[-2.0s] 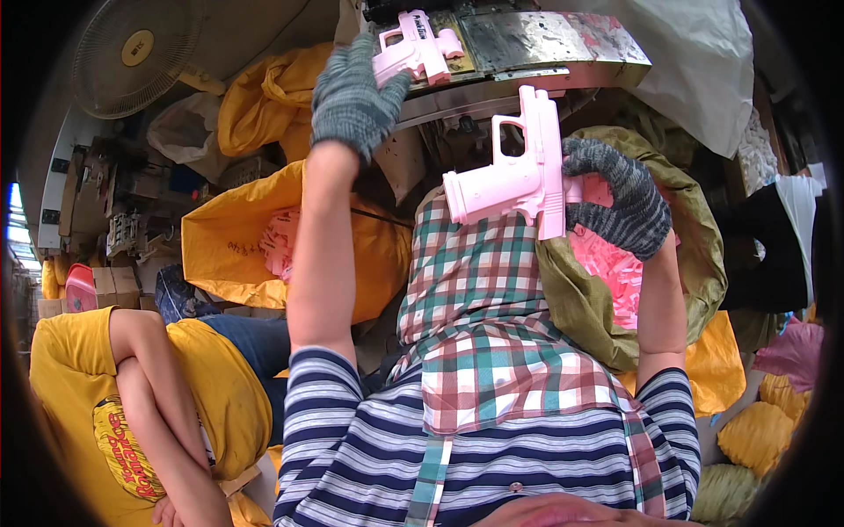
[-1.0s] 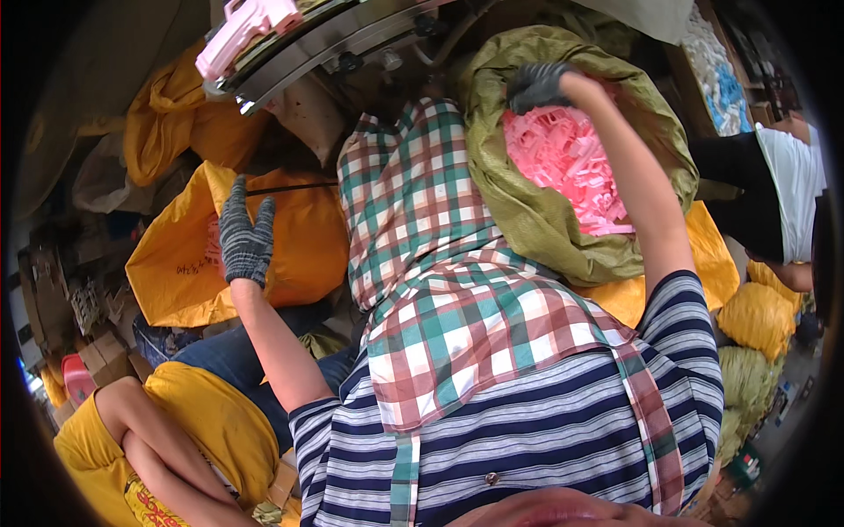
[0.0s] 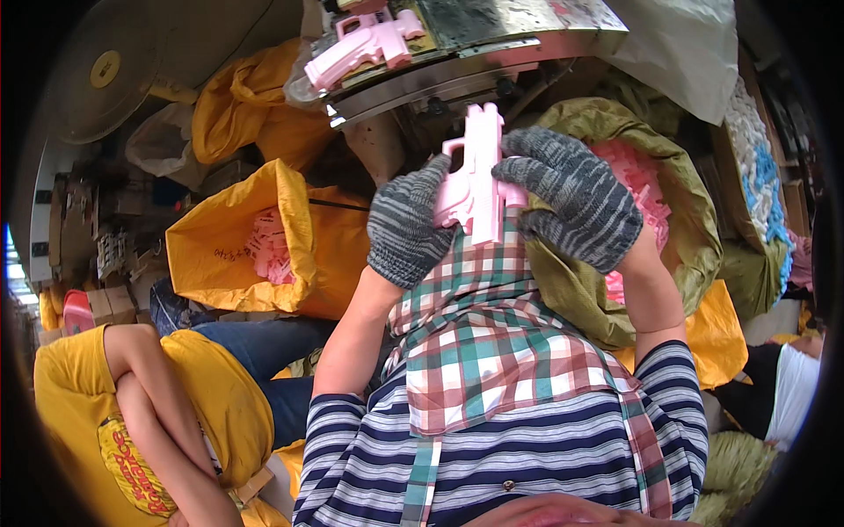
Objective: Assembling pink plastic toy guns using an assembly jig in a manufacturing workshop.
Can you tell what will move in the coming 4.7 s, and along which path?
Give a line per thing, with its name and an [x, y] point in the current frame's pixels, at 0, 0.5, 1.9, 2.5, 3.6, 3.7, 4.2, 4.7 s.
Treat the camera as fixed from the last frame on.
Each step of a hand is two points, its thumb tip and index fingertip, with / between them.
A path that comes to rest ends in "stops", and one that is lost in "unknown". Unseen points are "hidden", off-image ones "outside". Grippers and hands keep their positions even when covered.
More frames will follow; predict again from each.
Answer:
pink toy gun: [475, 178] [473, 66] [372, 37] [372, 37] hidden hidden hidden hidden
pink toy gun: hidden hidden [589, 163] [472, 103] [372, 38] stops
pink toy gun: hidden hidden hidden hidden hidden hidden [596, 143] [469, 176]
left hand: [455, 219]/[453, 162] [354, 58]/[325, 18] [459, 232]/[448, 181] [402, 124]/[355, 69] [341, 214]/[328, 194] [357, 215]/[344, 193] [420, 219]/[415, 184] [428, 182]/[436, 165]
right hand: [521, 212]/[502, 171] [527, 116]/[528, 58] [604, 176]/[592, 144] [520, 152]/[521, 113] [615, 236]/[604, 217] [617, 241]/[608, 228] [614, 161]/[620, 149] [524, 206]/[506, 179]

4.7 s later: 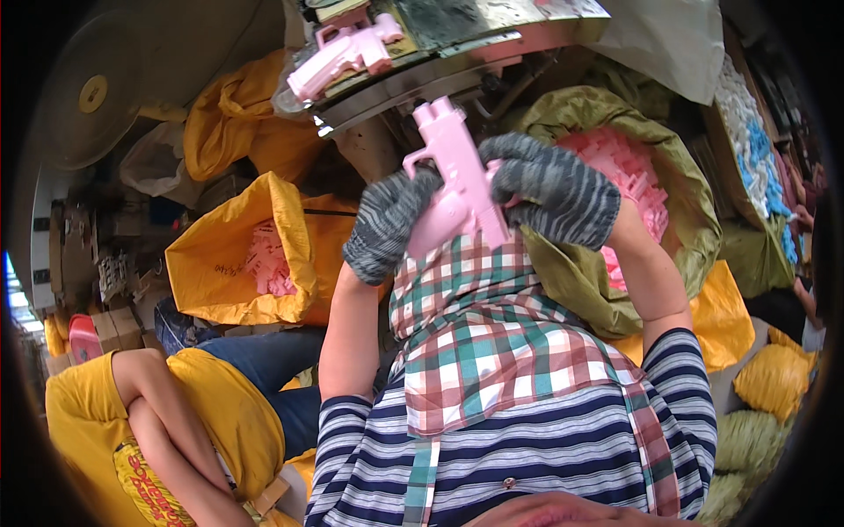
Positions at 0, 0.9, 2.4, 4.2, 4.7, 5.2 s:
pink toy gun: [350, 53] [258, 235] hidden hidden hidden hidden
pink toy gun: [455, 178] [355, 45] [343, 56] hidden hidden hidden
pink toy gun: hidden hidden [426, 214] [341, 55] [341, 55] [346, 43]
pink toy gun: hidden hidden hidden [482, 177] [466, 168] [436, 73]
left hand: [416, 187]/[423, 169] [267, 243]/[229, 227] [403, 184]/[418, 180] [468, 226]/[463, 195] [371, 155]/[358, 132] [333, 94]/[304, 62]
right hand: [513, 203]/[492, 178] [415, 42]/[382, 15] [485, 228]/[464, 207] [514, 183]/[501, 123] [528, 180]/[516, 147] [503, 106]/[488, 52]

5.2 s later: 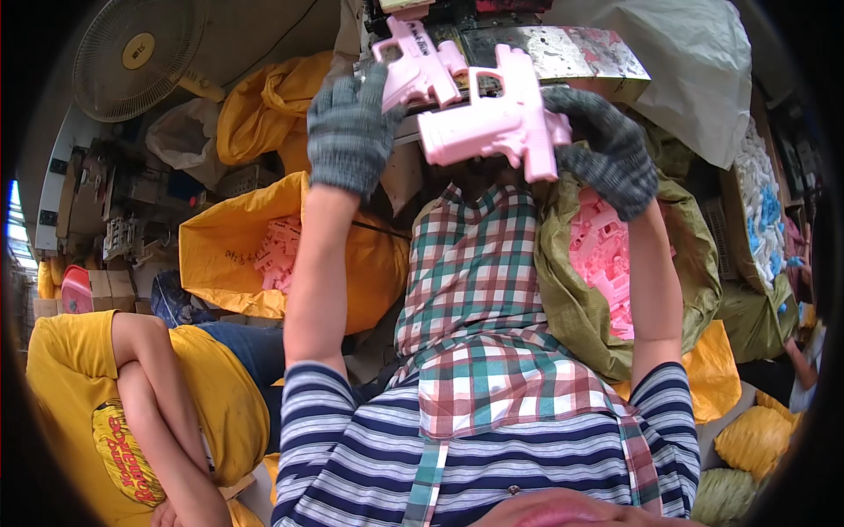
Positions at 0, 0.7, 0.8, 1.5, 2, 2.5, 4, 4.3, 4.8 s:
pink toy gun: [505, 119] [417, 75] [417, 75] [417, 75] [417, 75] [391, 71] hidden hidden hidden
pink toy gun: hidden hidden hidden [509, 244] [531, 159] [471, 103] [415, 79] [415, 79] [424, 64]
pink toy gun: hidden hidden hidden hidden hidden hidden [496, 213] [483, 188] [540, 141]
left hand: [392, 111]/[370, 74] [342, 246]/[332, 221] [358, 237]/[352, 211] [499, 267]/[501, 222] [429, 165]/[411, 122] [375, 135]/[357, 91] [456, 225]/[455, 209] [428, 195]/[444, 188] [402, 92]/[376, 57]
right hand: [550, 156]/[546, 105] [594, 186]/[584, 165] [616, 218]/[610, 196] [566, 222]/[553, 177] [568, 200]/[570, 156] [522, 138]/[514, 86] [544, 203]/[539, 159] [520, 214]/[514, 179] [576, 179]/[582, 133]

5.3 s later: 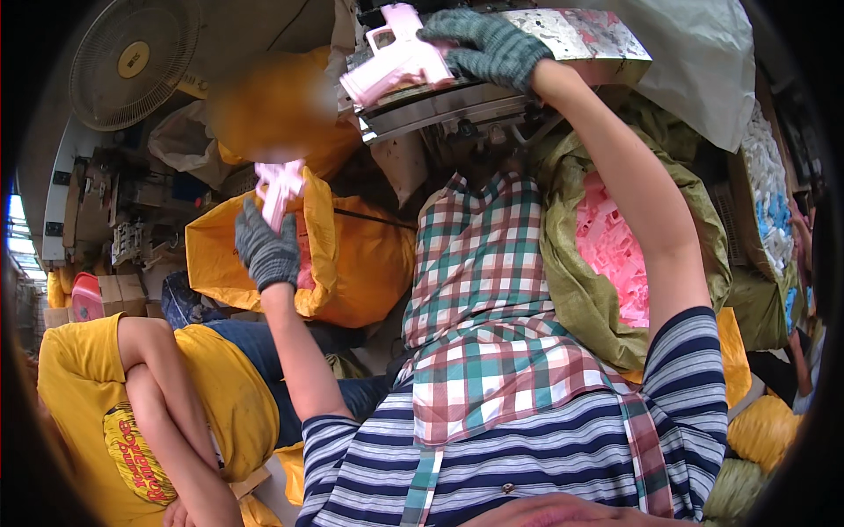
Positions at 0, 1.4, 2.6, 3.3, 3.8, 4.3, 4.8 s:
pink toy gun: [402, 58] [404, 73] [279, 219] hidden hidden hidden hidden
pink toy gun: hidden [506, 211] [408, 60] [389, 68] [389, 68] [389, 68] [375, 56]
pink toy gun: hidden hidden hidden hidden [575, 198] [491, 168] [454, 84]
left hand: [288, 215]/[252, 195] [481, 244]/[480, 195] [292, 228]/[259, 208] [469, 225]/[469, 214] [375, 209]/[353, 177] [437, 172]/[435, 161] [359, 110]/[336, 80]
right hand: [450, 60]/[428, 33] [535, 239]/[522, 195] [453, 56]/[435, 33] [585, 237]/[603, 217] [596, 203]/[595, 158] [539, 205]/[531, 176] [501, 113]/[488, 65]

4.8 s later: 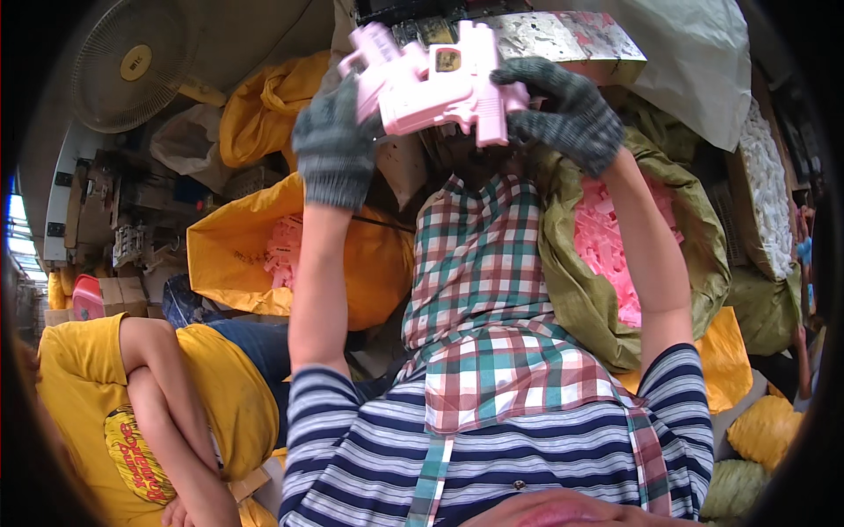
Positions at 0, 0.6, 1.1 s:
pink toy gun: [459, 92] [376, 62] [376, 62]
left hand: [364, 118]/[340, 87] [260, 216]/[223, 219] [450, 247]/[449, 209]
right hand: [507, 122]/[494, 73] [588, 188]/[581, 175] [619, 209]/[615, 193]

